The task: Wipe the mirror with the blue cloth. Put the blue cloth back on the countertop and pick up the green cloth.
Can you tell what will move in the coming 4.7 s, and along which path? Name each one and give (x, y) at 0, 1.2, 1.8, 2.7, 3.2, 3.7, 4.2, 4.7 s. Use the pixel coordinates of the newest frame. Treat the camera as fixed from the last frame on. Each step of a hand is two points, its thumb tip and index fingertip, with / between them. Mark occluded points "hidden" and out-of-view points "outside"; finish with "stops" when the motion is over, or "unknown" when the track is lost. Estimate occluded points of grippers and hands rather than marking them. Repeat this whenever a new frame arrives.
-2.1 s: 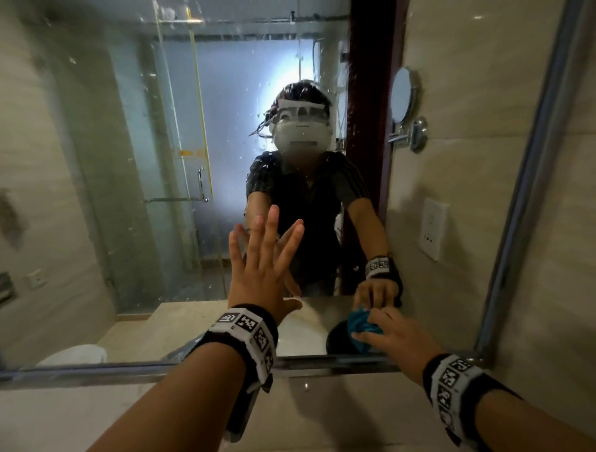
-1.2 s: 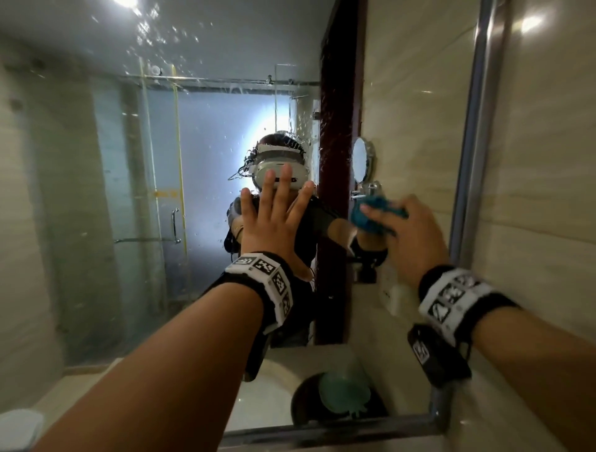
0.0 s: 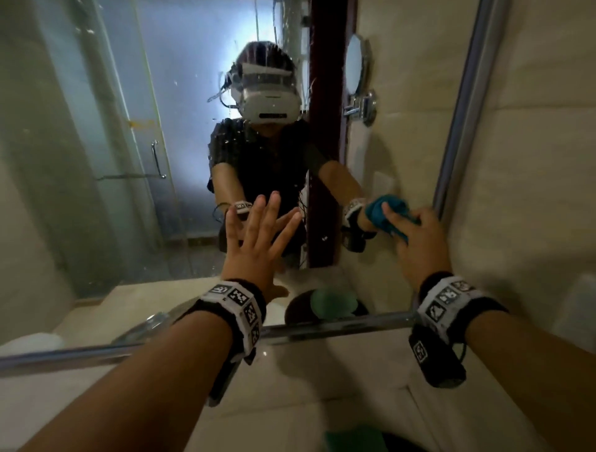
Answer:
blue cloth: (388, 214) (351, 317) (240, 411) outside outside outside stops
green cloth: (356, 440) (356, 440) (356, 440) (356, 440) (356, 440) (356, 440) (356, 440) outside
left hand: (291, 292)/(290, 207) (290, 295)/(293, 218) outside/(210, 400) outside outside outside outside outside
right hand: (390, 219)/(397, 219) (349, 332)/(343, 320) (208, 446)/(201, 436) outside outside outside outside outside

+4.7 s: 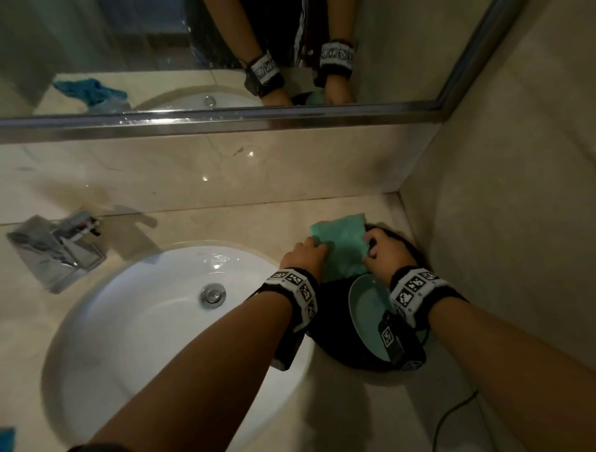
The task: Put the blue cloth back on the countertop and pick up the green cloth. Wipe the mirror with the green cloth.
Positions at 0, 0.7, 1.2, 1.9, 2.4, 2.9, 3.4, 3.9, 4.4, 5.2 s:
green cloth: (341, 246) (273, 236) outside outside outside outside outside outside outside hidden
left hand: (322, 268)/(326, 246) (244, 226)/(238, 205) outside outside outside outside outside unknown
right hand: (365, 258)/(366, 240) (285, 204)/(273, 205) outside outside outside outside outside unknown

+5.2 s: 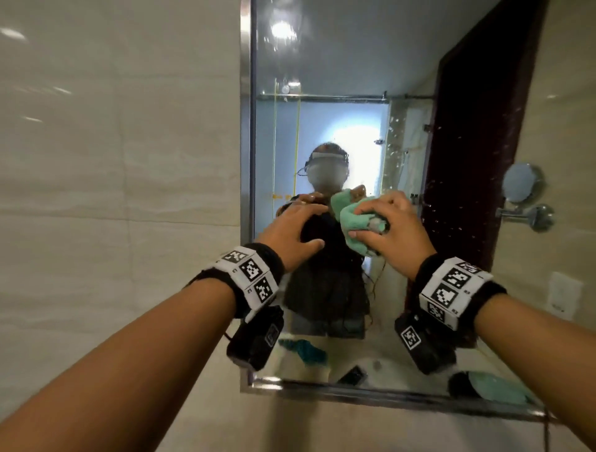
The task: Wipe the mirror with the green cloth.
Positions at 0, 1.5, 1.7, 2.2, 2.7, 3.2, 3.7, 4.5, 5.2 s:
green cloth: (360, 227) (339, 99) (323, 139) (325, 118) (325, 132) (352, 133) (352, 121) (323, 182) (390, 119)
left hand: (324, 238)/(327, 205) (312, 170)/(301, 98) (313, 169)/(301, 98) (312, 172)/(300, 97) (312, 172)/(301, 97) (314, 183)/(301, 107) (317, 206)/(312, 129) (317, 209)/(308, 134) (313, 218)/(305, 145)
right hand: (352, 233)/(352, 212) (339, 106)/(338, 95) (320, 164)/(316, 143) (330, 137)/(322, 116) (330, 153)/(318, 133) (355, 151)/(347, 135) (354, 139)/(346, 121) (334, 199)/(322, 181) (400, 129)/(390, 109)

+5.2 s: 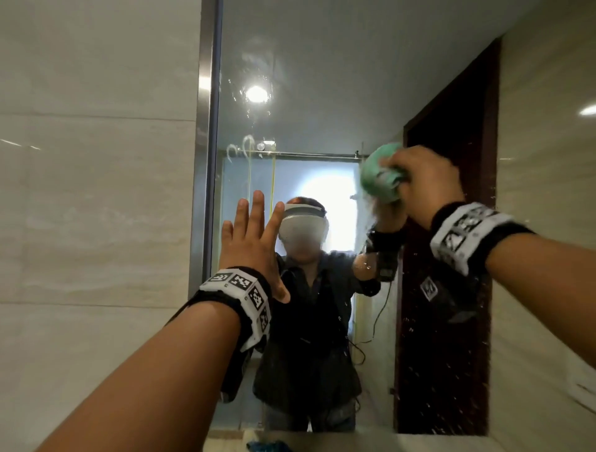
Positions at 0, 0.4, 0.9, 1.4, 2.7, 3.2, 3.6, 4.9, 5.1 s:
green cloth: (383, 172) (335, 285) (323, 253) (342, 192) (320, 255) (307, 275) (317, 267) (325, 337) (327, 303)
left hand: (290, 296)/(278, 202) (294, 299)/(277, 201) (296, 303)/(278, 208) (296, 306)/(277, 209) (297, 308)/(278, 209) (296, 307)/(276, 209) (297, 307)/(278, 210) (297, 375)/(290, 283) (297, 376)/(290, 284)
right hand: (396, 184)/(381, 161) (360, 319)/(332, 297) (331, 279)/(319, 255) (344, 219)/(337, 194) (339, 286)/(323, 256) (323, 303)/(305, 278) (330, 300)/(314, 271) (340, 351)/(318, 335) (341, 334)/(321, 303)

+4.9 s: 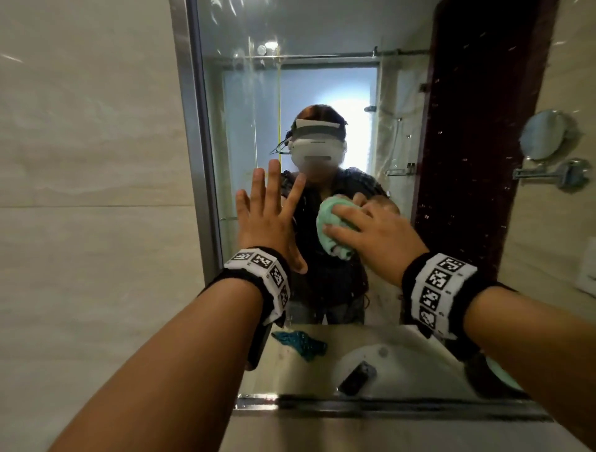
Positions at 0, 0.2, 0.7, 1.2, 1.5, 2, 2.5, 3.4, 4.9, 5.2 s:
green cloth: (336, 226) (339, 194) (345, 176) (346, 171) (323, 271) (319, 176) (348, 212) (343, 236) (361, 318) (375, 189)
left hand: (310, 264)/(298, 173) (310, 265)/(297, 173) (312, 269)/(298, 175) (313, 272)/(297, 175) (313, 264)/(296, 174) (288, 287)/(276, 200) (291, 286)/(276, 202) (296, 289)/(280, 206) (320, 320)/(304, 254) (338, 217)/(332, 132)
right hand: (352, 238)/(330, 226) (353, 225)/(332, 194) (357, 205)/(336, 172) (359, 196)/(337, 166) (338, 287)/(316, 276) (330, 200)/(309, 178) (367, 239)/(341, 214) (354, 261)/(335, 235) (371, 330)/(356, 323) (391, 213)/(370, 187)

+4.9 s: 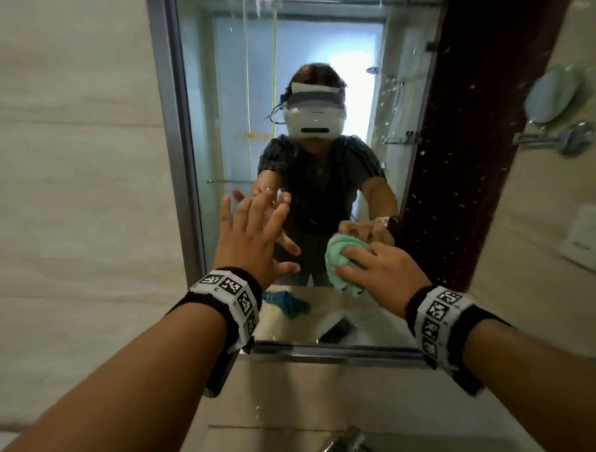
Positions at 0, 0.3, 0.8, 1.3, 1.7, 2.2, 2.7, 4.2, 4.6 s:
green cloth: (345, 262) (369, 116) (374, 103) (385, 33) outside outside outside (454, 25) outside
left hand: (301, 261)/(287, 190) (326, 146)/(324, 36) (343, 113)/outside (343, 116)/outside (344, 120)/outside (345, 122)/outside (346, 121)/outside (388, 141)/outside (385, 142)/(391, 1)
right hand: (354, 274)/(339, 267) (384, 144)/(363, 113) (385, 140)/(365, 109) (391, 66)/(381, 24) outside outside outside (457, 53)/(441, 31) outside

